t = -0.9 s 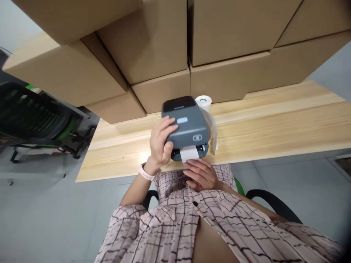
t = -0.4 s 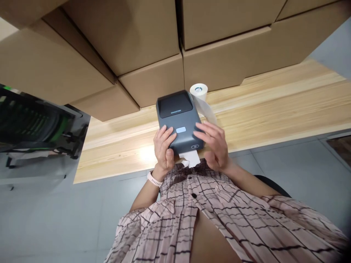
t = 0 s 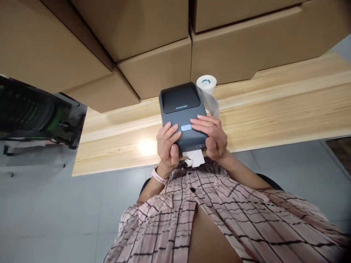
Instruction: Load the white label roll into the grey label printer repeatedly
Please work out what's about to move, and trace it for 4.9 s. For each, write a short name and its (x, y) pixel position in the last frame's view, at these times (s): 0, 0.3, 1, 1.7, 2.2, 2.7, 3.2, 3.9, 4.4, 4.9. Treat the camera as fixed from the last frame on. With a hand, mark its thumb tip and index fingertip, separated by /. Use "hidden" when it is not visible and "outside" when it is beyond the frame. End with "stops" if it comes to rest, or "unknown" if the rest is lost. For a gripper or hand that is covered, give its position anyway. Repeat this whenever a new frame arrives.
grey label printer: (184, 117) (183, 117) (183, 116) (185, 115) (179, 98) (178, 93) (180, 95) (180, 95) (180, 95) (179, 92)
small white label roll: (194, 157) (194, 156) (193, 156) (191, 145) (191, 145) (184, 124) (244, 112) (226, 116) stops
large white label roll: (206, 87) (206, 87) (206, 87) (206, 87) (206, 87) (206, 87) (206, 87) (207, 88) (195, 101) (182, 115)
left hand: (173, 147)/(180, 134) (180, 161)/(186, 166) (192, 156)/(193, 164) (160, 135)/(158, 129) (174, 123)/(165, 110) (172, 116)/(166, 104) (170, 117)/(163, 100) stops
right hand: (207, 140)/(190, 127) (204, 138)/(189, 130) (196, 137)/(186, 128) (205, 148)/(199, 109) (180, 22)/outside (178, 120)/(166, 112) (243, 117)/(235, 108) (204, 99)/(200, 82) unknown

